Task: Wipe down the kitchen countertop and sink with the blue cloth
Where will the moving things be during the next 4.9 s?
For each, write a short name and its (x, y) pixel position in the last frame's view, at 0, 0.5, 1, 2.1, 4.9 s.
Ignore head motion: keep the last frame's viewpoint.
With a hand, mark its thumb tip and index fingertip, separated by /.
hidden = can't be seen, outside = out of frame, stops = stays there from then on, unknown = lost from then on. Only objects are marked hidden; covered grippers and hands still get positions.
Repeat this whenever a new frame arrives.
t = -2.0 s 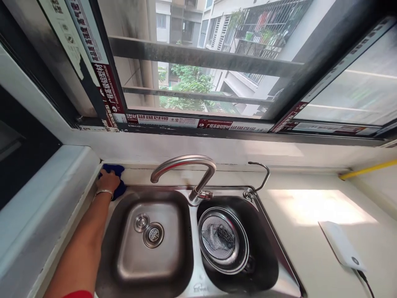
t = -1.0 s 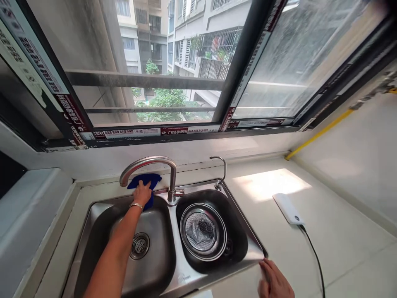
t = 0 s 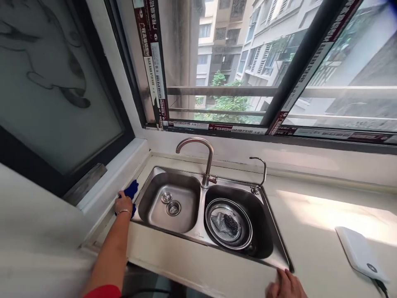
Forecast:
blue cloth: hidden hidden hidden (242, 266) (296, 262)

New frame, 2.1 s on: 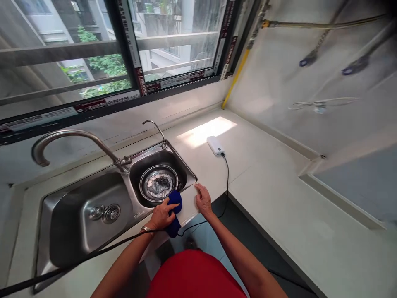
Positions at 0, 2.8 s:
blue cloth: (174, 210) (196, 179)
right hand: (198, 197)/(194, 186) (191, 186)/(194, 178)

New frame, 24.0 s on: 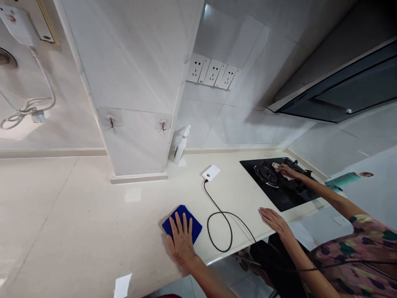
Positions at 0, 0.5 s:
blue cloth: (182, 226) (181, 184)
right hand: (170, 236)/(170, 218) (170, 186)/(174, 177)

